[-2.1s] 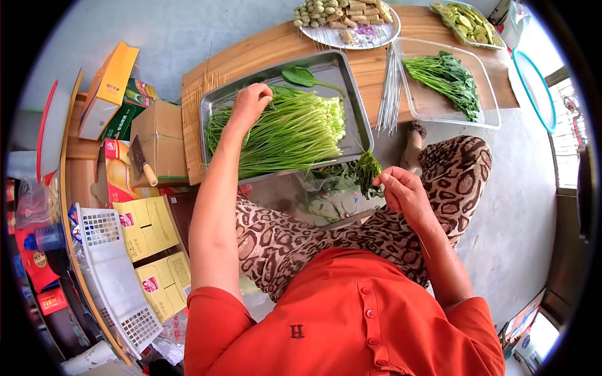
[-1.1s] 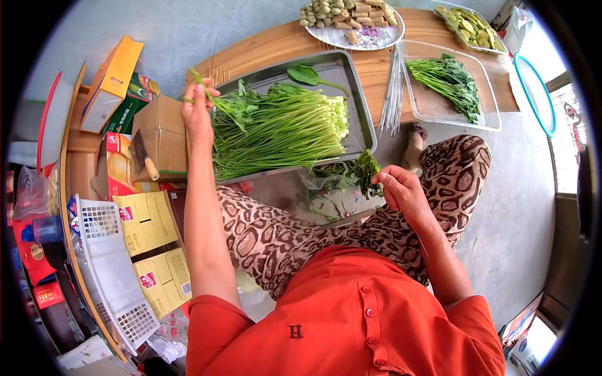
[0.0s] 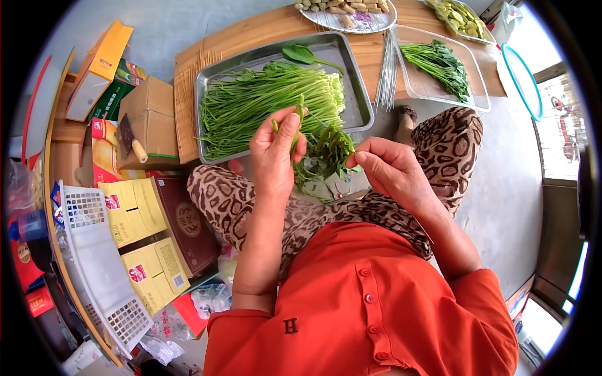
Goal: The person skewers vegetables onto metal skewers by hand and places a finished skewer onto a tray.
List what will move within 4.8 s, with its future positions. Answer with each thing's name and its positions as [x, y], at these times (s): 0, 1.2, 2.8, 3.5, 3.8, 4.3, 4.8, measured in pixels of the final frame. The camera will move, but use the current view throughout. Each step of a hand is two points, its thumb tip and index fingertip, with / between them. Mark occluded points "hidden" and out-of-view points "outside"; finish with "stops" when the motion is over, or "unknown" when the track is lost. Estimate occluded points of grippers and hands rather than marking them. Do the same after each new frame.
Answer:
leafy spinach stalks: [295, 149] [295, 153] [307, 162] [304, 156] stops
left hand: [292, 114]/[301, 110] [294, 119]/[293, 112] [276, 123]/[292, 116] [301, 119]/[301, 115] stops

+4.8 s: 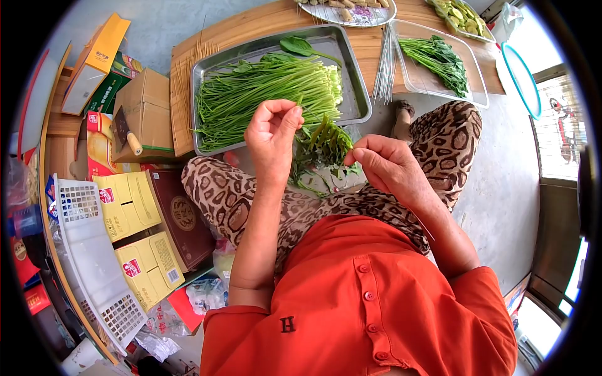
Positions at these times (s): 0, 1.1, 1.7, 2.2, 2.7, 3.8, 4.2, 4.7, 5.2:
metal skewer of leafy greens: [329, 143] [358, 137] [378, 122] [370, 126] [365, 126] [343, 105] [333, 137] [332, 141] [331, 142]
single spinach stalk: hidden hidden [279, 59] [266, 54] [286, 77] [332, 144] [288, 133] stops
left hand: [297, 109]/[293, 106] [275, 74]/[278, 71] [280, 64]/[282, 61] [264, 54]/[261, 53] [284, 69]/[290, 58] [341, 146]/[337, 131] [278, 109]/[286, 102] [284, 109]/[288, 104] [283, 110]/[288, 104]
right hand: [358, 151]/[350, 165] [386, 141]/[378, 155] [397, 132]/[390, 143] [391, 135]/[384, 146] [389, 134]/[381, 146] [364, 128]/[371, 139] [366, 151]/[359, 166] [358, 161]/[353, 173] [357, 161]/[353, 172]

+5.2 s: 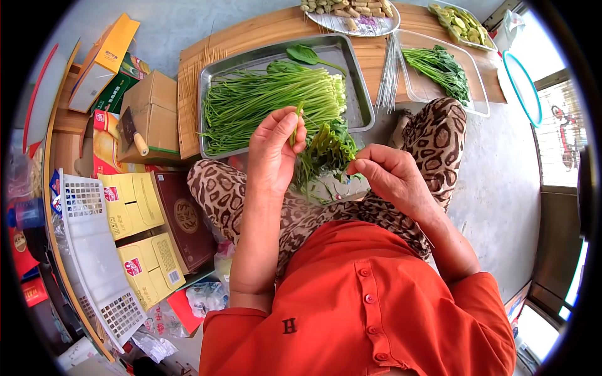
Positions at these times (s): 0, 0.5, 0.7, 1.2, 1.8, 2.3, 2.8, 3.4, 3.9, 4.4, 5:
metal skewer of leafy greens: [334, 146] [333, 148] [334, 145] [336, 142] [334, 145] [334, 143] [335, 140] [492, 44] [434, 64] [433, 63] [434, 68]
single spinach stalk: [295, 139] [310, 145] hidden hidden hidden hidden hidden hidden hidden hidden hidden
left hand: [291, 116]/[295, 110] [305, 126]/[308, 119] [316, 125]/[319, 111] [342, 136]/[343, 126] [336, 135]/[338, 124] [327, 124]/[337, 120] [323, 116]/[339, 115] [310, 132]/[317, 132] [324, 157]/[330, 155] [333, 162]/[337, 160] [336, 161]/[341, 159]
right hand: [358, 163]/[354, 174] [361, 165]/[354, 176] [365, 157]/[357, 174] [375, 149]/[368, 163] [365, 145]/[358, 160] [366, 146]/[357, 160] unknown

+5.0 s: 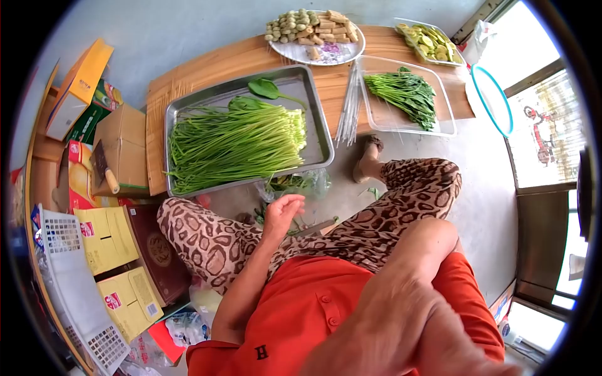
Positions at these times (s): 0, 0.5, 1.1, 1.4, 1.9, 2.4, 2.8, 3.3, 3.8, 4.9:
thin metal skewer: hidden hidden hidden hidden [357, 122] [354, 149] [342, 178] [324, 184] [317, 177] [332, 182]
left hand: [297, 202]/[303, 199] [298, 200]/[303, 196] [298, 200]/[303, 197] [298, 203]/[303, 200] [302, 205]/[306, 202] [302, 204]/[305, 201] [329, 190]/[333, 188] [317, 194]/[323, 193] [311, 190]/[318, 191] [278, 176]/[275, 168]
right hand: [433, 300]/outside [315, 250]/[303, 263] [358, 140]/[359, 145] [356, 138]/[357, 142] [353, 141]/[356, 144] [352, 167]/[353, 169] [333, 215]/[331, 218] [345, 164]/[335, 165] [333, 150]/[322, 156] [323, 164]/[321, 170]

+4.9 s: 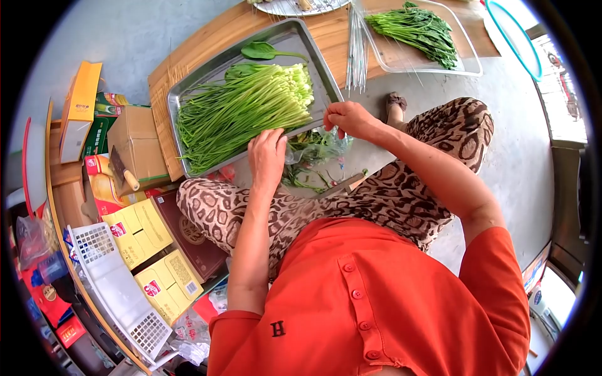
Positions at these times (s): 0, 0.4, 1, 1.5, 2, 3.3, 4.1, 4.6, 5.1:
thin metal skewer: [344, 136] [344, 138] [346, 136] [345, 134] [341, 129] [342, 133] [287, 125] [285, 122] [284, 115]
small bunch of garlic chives: hidden hidden hidden hidden [223, 99] [219, 94] [223, 97] [183, 111] [96, 225]
left hand: [284, 138]/[280, 130] [279, 136]/[280, 128] [272, 124]/[278, 115] [253, 146]/[249, 143] [245, 86]/[242, 76] [247, 82]/[239, 75] [253, 88]/[247, 83] [166, 100]/[173, 98] [51, 249]/[54, 226]
right hand: [331, 118]/[330, 125] [332, 114]/[328, 118] [331, 114]/[329, 121] [332, 115]/[328, 119] [331, 106]/[322, 107] [328, 105]/[321, 110] [271, 76]/[261, 72] stops

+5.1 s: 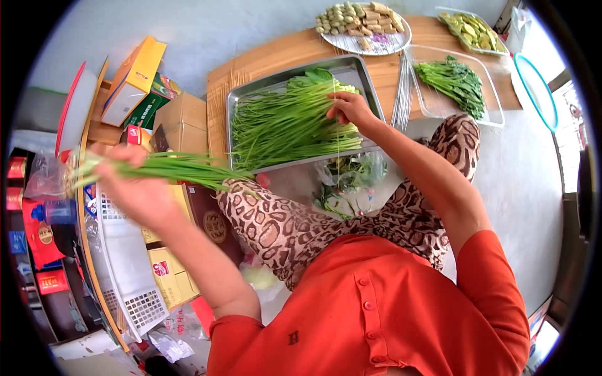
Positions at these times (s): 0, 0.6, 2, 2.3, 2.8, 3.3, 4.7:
thin metal skewer: [338, 136] [328, 150] [362, 203] [364, 201] [368, 202] [377, 200] [375, 165]
small bunch of garlic chives: [160, 167] [302, 187] [307, 188] [307, 188] [308, 189] [304, 190] [317, 175]
left hand: [97, 167]/[109, 150] [295, 149]/[311, 146] [299, 147]/[307, 142] unknown
right hand: [336, 101]/[328, 96] [300, 120]/[305, 126] [331, 166]/[318, 160] [333, 170]/[318, 164] [336, 168]/[320, 161] [337, 171]/[321, 166] [343, 141]/[343, 143]

